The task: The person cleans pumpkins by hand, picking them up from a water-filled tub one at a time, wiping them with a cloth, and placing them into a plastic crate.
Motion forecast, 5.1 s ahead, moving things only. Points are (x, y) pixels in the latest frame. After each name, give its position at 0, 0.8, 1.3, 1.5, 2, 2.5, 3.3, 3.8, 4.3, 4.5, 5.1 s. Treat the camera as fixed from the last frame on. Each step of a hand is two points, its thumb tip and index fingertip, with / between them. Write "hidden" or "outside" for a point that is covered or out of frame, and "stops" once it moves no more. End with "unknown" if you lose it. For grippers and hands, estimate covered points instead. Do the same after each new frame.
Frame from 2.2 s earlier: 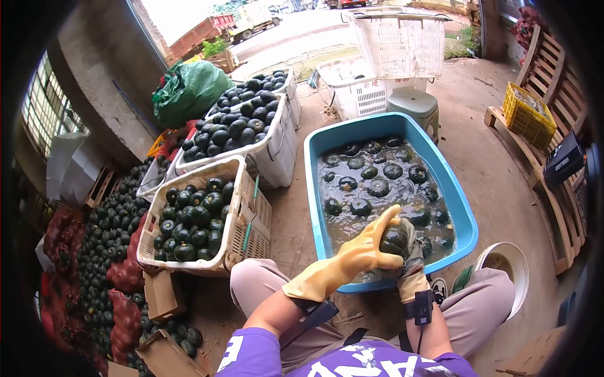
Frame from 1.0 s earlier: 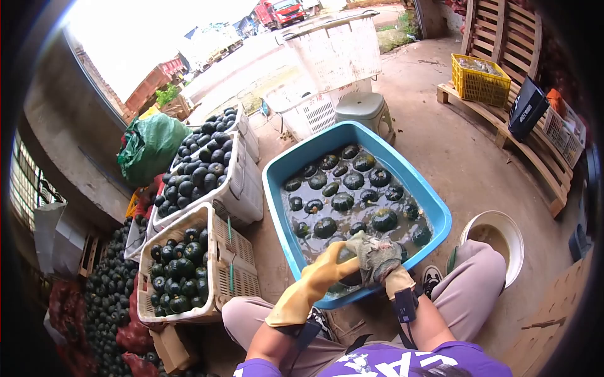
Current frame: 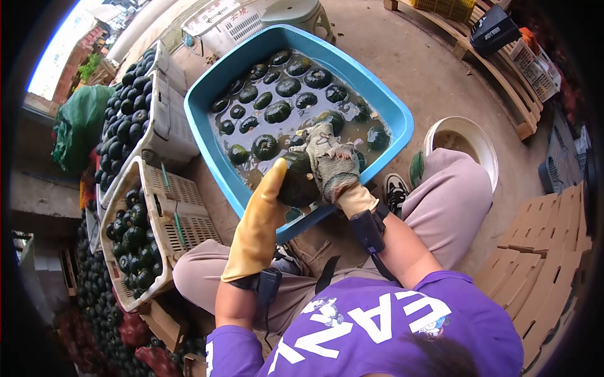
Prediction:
grey-green wiping cloth: (330, 160) (321, 170) (339, 170) (325, 179) (314, 167) (325, 156) (320, 179) (319, 175) (318, 172) (322, 183) (321, 171)
dark green pumpkin: (296, 179) (284, 178) (303, 195) (204, 232) (102, 296) hidden hidden hidden hidden hidden hidden
dark green pumpkin: hidden hidden hidden hidden (282, 208) (289, 210) (284, 161) (290, 184) (283, 179) (286, 178) (277, 172)
left hand: (281, 171)/(301, 161) (283, 170)/(283, 152) (322, 212)/(309, 160) (223, 196)/(241, 154) (158, 162)/(169, 152) (305, 213)/(303, 200) (302, 165)/(259, 133) (300, 198)/(287, 160) (273, 153)/(284, 152) (267, 134)/(293, 147) (293, 186)/(286, 163)
right hand: (311, 153)/(311, 142) (297, 167)/(292, 146) (298, 170)/(304, 146) (302, 172)/(306, 147) (308, 175)/(311, 150) (304, 169)/(304, 144) (291, 190)/(296, 149) (298, 194)/(283, 162) (292, 170)/(293, 147) (294, 197)/(290, 150) (298, 175)/(296, 159)

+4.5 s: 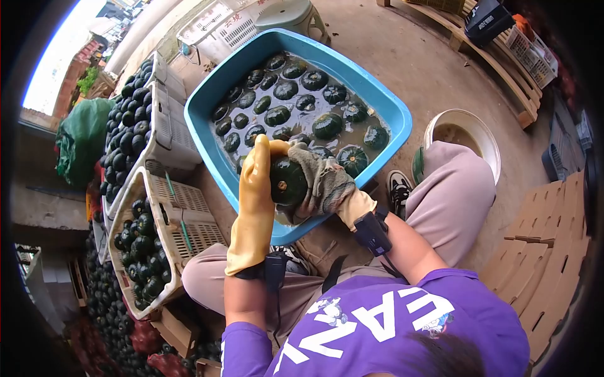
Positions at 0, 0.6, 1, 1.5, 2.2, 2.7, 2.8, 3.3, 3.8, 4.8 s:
grey-green wiping cloth: (323, 184) (322, 172) (325, 165) (326, 160) (342, 162) (330, 165) (325, 172) (329, 176) (323, 166) (334, 159)
dark green pumpkin: (287, 181) (278, 176) (168, 192) hidden hidden hidden hidden hidden hidden hidden
dark green pumpkin: (243, 165) (243, 165) (243, 165) (266, 156) (312, 171) (293, 166) (297, 182) (298, 176) (288, 176) hidden
left hand: (265, 139)/(292, 150) (293, 189)/(286, 166) (159, 200)/(172, 184) (288, 169)/(279, 152) (315, 183)/(299, 130) (303, 176)/(288, 159) (306, 184)/(280, 167) (281, 136)/(296, 139) (309, 193)/(292, 155) (298, 188)/(296, 170)
right hand: (296, 200)/(290, 154) (299, 178)/(297, 162) (313, 157)/(310, 149) (323, 162)/(320, 149) (326, 167)/(322, 152) (306, 170)/(310, 140) (301, 188)/(291, 159) (301, 214)/(294, 146) (310, 187)/(306, 162) (330, 178)/(332, 155)

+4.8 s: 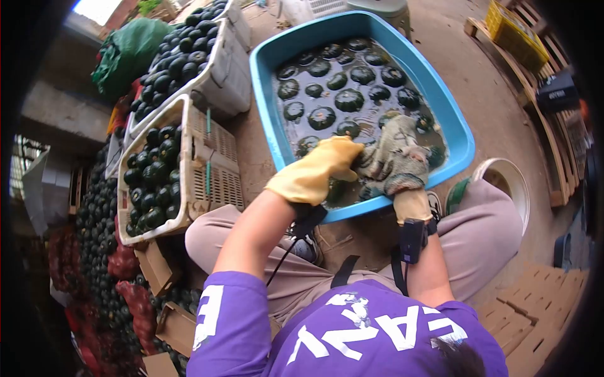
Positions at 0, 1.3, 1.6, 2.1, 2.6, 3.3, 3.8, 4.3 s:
grey-green wiping cloth: (394, 158) (374, 165) (398, 175) (389, 165) (383, 166) (372, 167) (393, 166) (385, 151)
dark green pumpkin: hidden (345, 161) (363, 172) (355, 151) (356, 156) (148, 175) hidden hidden
dark green pumpkin: hidden hidden hidden hidden hidden (314, 137) (334, 128) (357, 142)
left hand: (348, 172)/(352, 154) (342, 123)/(355, 133) (360, 112)/(377, 126) (356, 165)/(373, 144) (363, 153)/(361, 128) (139, 189)/(146, 172) (335, 141)/(338, 113) (378, 137)/(366, 115)
right hand: (383, 175)/(392, 154) (363, 164)/(368, 141) (356, 200)/(372, 137) (360, 158)/(372, 138) (360, 160)/(362, 139) (362, 176)/(364, 152) (371, 170)/(378, 140) (365, 158)/(375, 128)

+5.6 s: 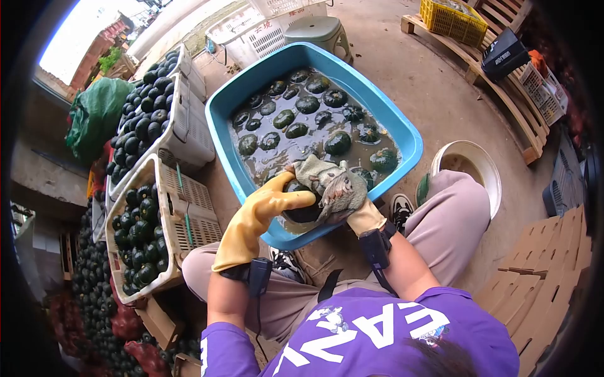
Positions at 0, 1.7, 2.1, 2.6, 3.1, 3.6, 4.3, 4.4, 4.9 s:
grey-green wiping cloth: (333, 188) (334, 183) (332, 179) (338, 176) (347, 178) (346, 182) (321, 185) (328, 187) (345, 174)
dark green pumpkin: (302, 201) (316, 188) (125, 234) (117, 278) stops
dark green pumpkin: hidden hidden (275, 195) (269, 166) (323, 167) (314, 167) (294, 187) (302, 187) (313, 173)
left hand: (291, 202)/(307, 193) (305, 199)/(292, 179) (116, 247)/(121, 231) (279, 180)/(277, 167) (335, 179)/(320, 130) (330, 173)/(290, 143) (288, 150)/(302, 157) (292, 143)/(305, 156) (328, 178)/(303, 153)
right hand: (309, 187)/(306, 166) (312, 195)/(314, 173) (320, 186)/(324, 162) (318, 172)/(321, 160) (310, 191)/(323, 146) (318, 185)/(328, 151) (298, 181)/(292, 163) (313, 183)/(302, 167) (322, 164)/(323, 149)

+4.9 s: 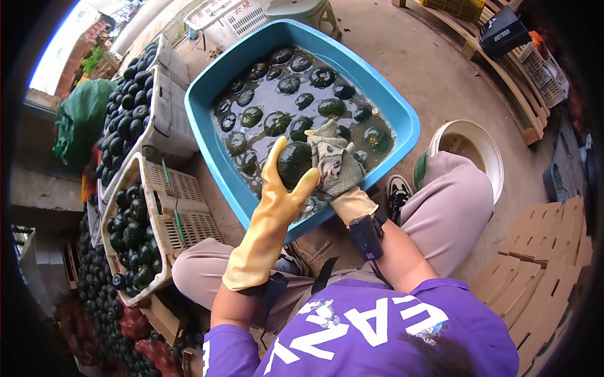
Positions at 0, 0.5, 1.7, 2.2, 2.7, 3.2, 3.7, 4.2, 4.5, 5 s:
grey-green wiping cloth: (334, 161) (321, 167) (319, 172) (335, 178) (316, 173) (324, 175) (330, 170) hidden hidden hidden
dark green pumpkin: (296, 165) (247, 192) hidden hidden hidden hidden hidden hidden hidden hidden
dark green pumpkin: hidden hidden (299, 148) (313, 152) (290, 174) (296, 172) (301, 158) (305, 164) (266, 201) (134, 167)
left hand: (313, 172)/(284, 143) (253, 187)/(253, 159) (304, 161)/(299, 126) (319, 164)/(285, 110) (275, 156)/(278, 152) (287, 125)/(296, 126) (305, 163)/(294, 138) (294, 151)/(289, 134) (242, 190)/(282, 176) (127, 172)/(134, 164)
right hand: (308, 152)/(309, 135) (299, 180)/(301, 147) (300, 173)/(305, 139) (298, 183)/(302, 146) (311, 156)/(296, 145) (325, 154)/(293, 141) (302, 164)/(302, 140) unknown

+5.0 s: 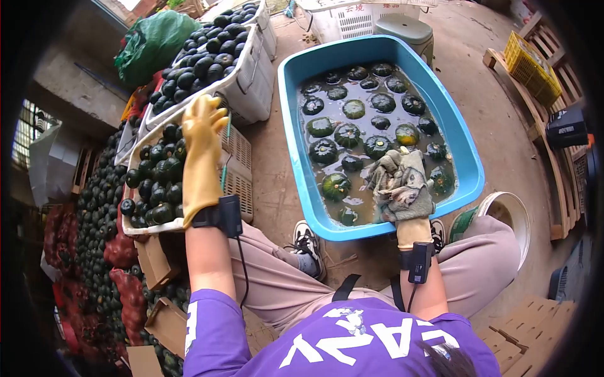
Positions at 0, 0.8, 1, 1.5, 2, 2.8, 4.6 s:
grey-green wiping cloth: hidden hidden hidden hidden (399, 195) (405, 203) (410, 210)
dark green pumpkin: (336, 186) (395, 174) (381, 184) (385, 170) (381, 192) (397, 184) (401, 185)
left hand: (209, 104)/(215, 101) (408, 185)/(397, 139) (394, 190)/(395, 137) (397, 176)/(369, 155) (383, 198)/(381, 169) (408, 196)/(386, 162) (377, 152)/(380, 145)

